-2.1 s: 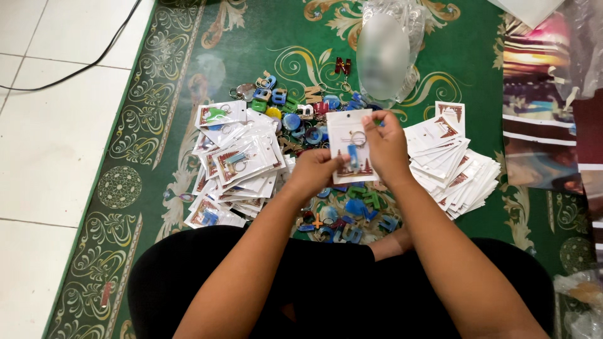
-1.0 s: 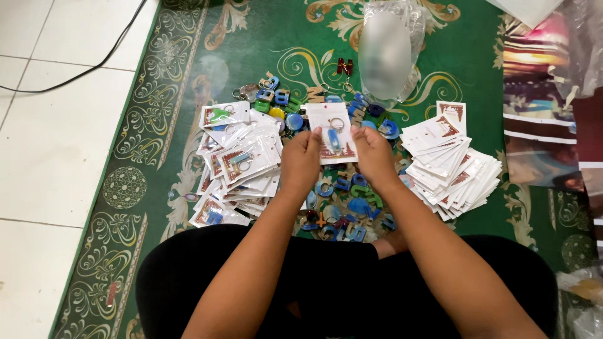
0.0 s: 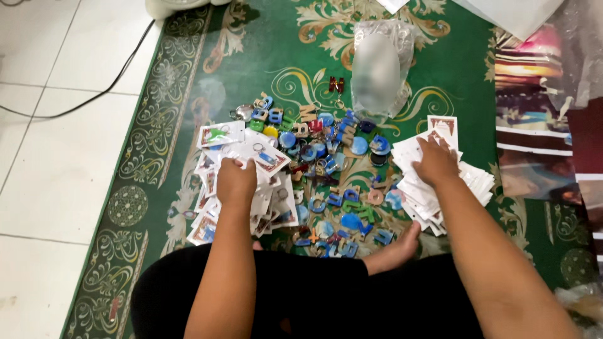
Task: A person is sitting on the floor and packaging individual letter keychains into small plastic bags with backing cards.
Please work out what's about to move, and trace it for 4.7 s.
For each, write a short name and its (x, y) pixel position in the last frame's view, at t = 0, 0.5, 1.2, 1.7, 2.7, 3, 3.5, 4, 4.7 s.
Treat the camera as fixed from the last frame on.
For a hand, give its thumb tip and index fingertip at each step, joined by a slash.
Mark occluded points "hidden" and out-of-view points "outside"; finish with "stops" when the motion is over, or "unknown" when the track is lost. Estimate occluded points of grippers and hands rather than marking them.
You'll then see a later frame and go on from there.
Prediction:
plastic bag with blue letter keychain: (264, 154) (267, 139) stops
left hand: (253, 161)/(243, 169) (333, 186)/(331, 178) (376, 228)/(354, 184) (372, 222)/(354, 183) (369, 223)/(357, 182) (346, 190)/(354, 176) (349, 211)/(349, 178) (354, 200)/(357, 184) (284, 205)/(278, 177)
right hand: (414, 158)/(420, 138) (420, 166)/(418, 153) (418, 176)/(415, 153) (424, 176)/(422, 168) (439, 171)/(437, 170) (432, 166)/(433, 164) (414, 166)/(414, 167) (414, 172)/(412, 172) (434, 169)/(435, 168)

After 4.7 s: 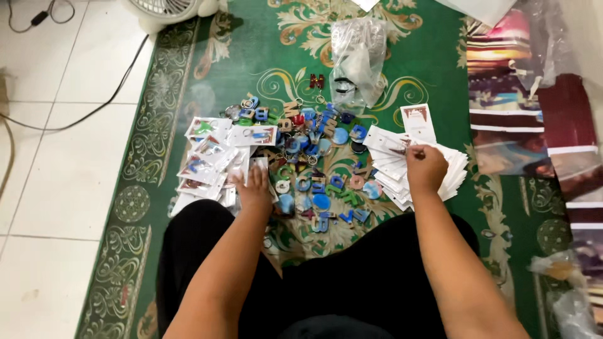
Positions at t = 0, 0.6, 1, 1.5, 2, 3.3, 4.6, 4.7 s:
plastic bag with blue letter keychain: (253, 136) (253, 136) (253, 136) (253, 136) (253, 136) (233, 109) (194, 138) (194, 138)
small plastic bag with backing card: (388, 142) (413, 144) (401, 141) (401, 144) (362, 132) (354, 128) (347, 133) (348, 133)
left hand: (272, 194)/(266, 169) (252, 186)/(247, 170) (284, 224)/(265, 218) (331, 224)/(297, 201) (299, 181)/(274, 168) (244, 133)/(236, 110) (304, 124)/(285, 110) (309, 129)/(290, 115)
right hand: (410, 152)/(411, 151) (426, 155)/(428, 151) (415, 153)/(418, 149) (415, 156)/(418, 152) (380, 141)/(382, 139) (369, 133)/(371, 130) (363, 140)/(364, 137) (365, 140)/(365, 136)

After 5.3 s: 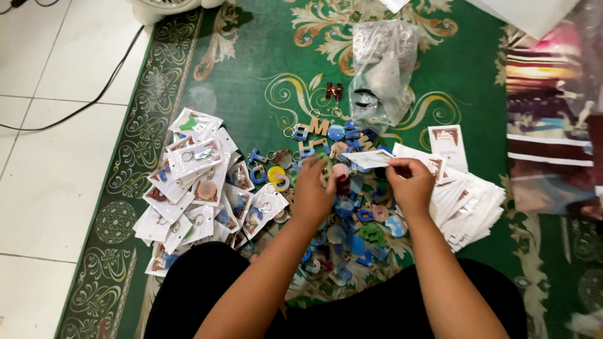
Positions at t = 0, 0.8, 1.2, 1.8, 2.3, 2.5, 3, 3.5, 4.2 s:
small plastic bag with backing card: (369, 159) (332, 191) (334, 204) (319, 186) (329, 191) (330, 193) (331, 197) (337, 212) (305, 180)
left hand: (336, 178)/(323, 157) (319, 187)/(323, 192) (323, 198)/(323, 199) (340, 195)/(330, 205) (331, 198)/(325, 209) (332, 203)/(325, 211) (338, 218)/(328, 173) (341, 233)/(344, 191) (322, 189)/(298, 166)
right hand: (390, 169)/(390, 163) (334, 209)/(336, 204) (346, 192)/(347, 177) (340, 200)/(338, 194) (338, 201)/(340, 197) (341, 196)/(344, 191) (346, 194)/(341, 186) (337, 222)/(332, 210) (350, 192)/(352, 181)

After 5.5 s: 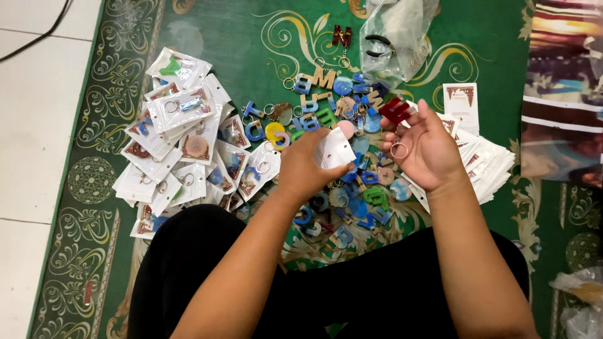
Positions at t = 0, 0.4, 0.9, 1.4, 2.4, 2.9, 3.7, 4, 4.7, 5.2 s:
small plastic bag with backing card: (334, 150) (335, 150) (335, 151) (340, 158) (341, 162) (343, 165) (346, 162) (341, 161) (344, 163) (337, 139)
dark red letter E keychain: (395, 111) (378, 119) (361, 142) (347, 156) (341, 163) (340, 166) (338, 165) (335, 163) (338, 163) (327, 141)
left hand: (349, 166)/(326, 129) (349, 168)/(329, 130) (345, 173)/(331, 130) (348, 180)/(339, 136) (349, 183)/(340, 140) (350, 187)/(343, 143) (353, 185)/(347, 141) (350, 184)/(343, 138) (352, 185)/(346, 143) (302, 121)/(301, 118)
right hand: (419, 104)/(396, 109) (382, 132)/(393, 105) (370, 146)/(368, 134) (358, 157)/(359, 143) (355, 160)/(354, 157) (356, 157)/(349, 164) (364, 156)/(351, 157) (360, 161)/(350, 156) (348, 166)/(340, 159) (369, 142)/(350, 134)

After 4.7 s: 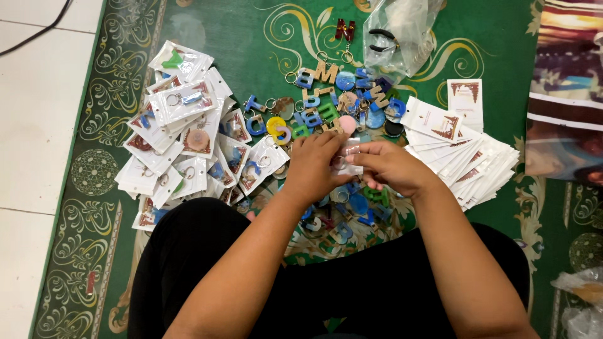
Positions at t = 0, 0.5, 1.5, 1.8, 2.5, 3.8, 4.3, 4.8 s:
small plastic bag with backing card: (345, 157) (339, 133) (341, 118) (365, 146) (344, 165) (251, 133) (213, 142) (209, 146)
dark red letter E keychain: (339, 157) (328, 134) (328, 125) (356, 159) (339, 176) (252, 151) (230, 154) (205, 156)
small plastic bag with backing card: (432, 120) (432, 120) (432, 120) (432, 120) (432, 120) (430, 115) (414, 121) (332, 139)
left hand: (352, 180)/(347, 137) (303, 115)/(303, 112) (318, 129)/(319, 119) (341, 162)/(342, 154) (342, 140)/(344, 138) (239, 115)/(245, 115) (222, 117)/(190, 110) (324, 138)/(334, 143)
right hand: (349, 160)/(342, 153) (371, 137)/(352, 128) (379, 120)/(383, 110) (367, 125)/(374, 121) (353, 144)/(358, 133) (401, 124)/(402, 116) (420, 132)/(421, 127) (322, 183)/(320, 147)

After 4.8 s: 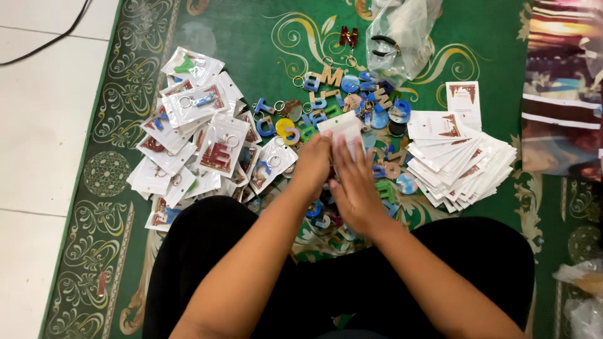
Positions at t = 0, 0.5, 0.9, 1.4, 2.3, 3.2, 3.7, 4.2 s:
small plastic bag with backing card: (343, 137) (350, 163) (353, 146) (349, 133) (343, 138) (335, 138) (328, 134) (327, 128)
round blue keychain: (354, 167) (354, 167) (354, 167) (354, 167) (354, 167) (354, 167) (344, 155) (382, 119)
left hand: (333, 136)/(342, 142) (344, 142)/(347, 142) (334, 147)/(330, 146) (355, 143)/(349, 150) (353, 151)/(337, 159) (343, 159)/(339, 120) (337, 155)/(328, 115) (337, 146)/(322, 110)
right hand: (333, 179)/(331, 144) (353, 142)/(356, 135) (374, 149)/(376, 143) (356, 149)/(356, 141) (362, 155)/(346, 151) (361, 141)/(363, 135) (350, 164)/(355, 156) (395, 108)/(383, 117)

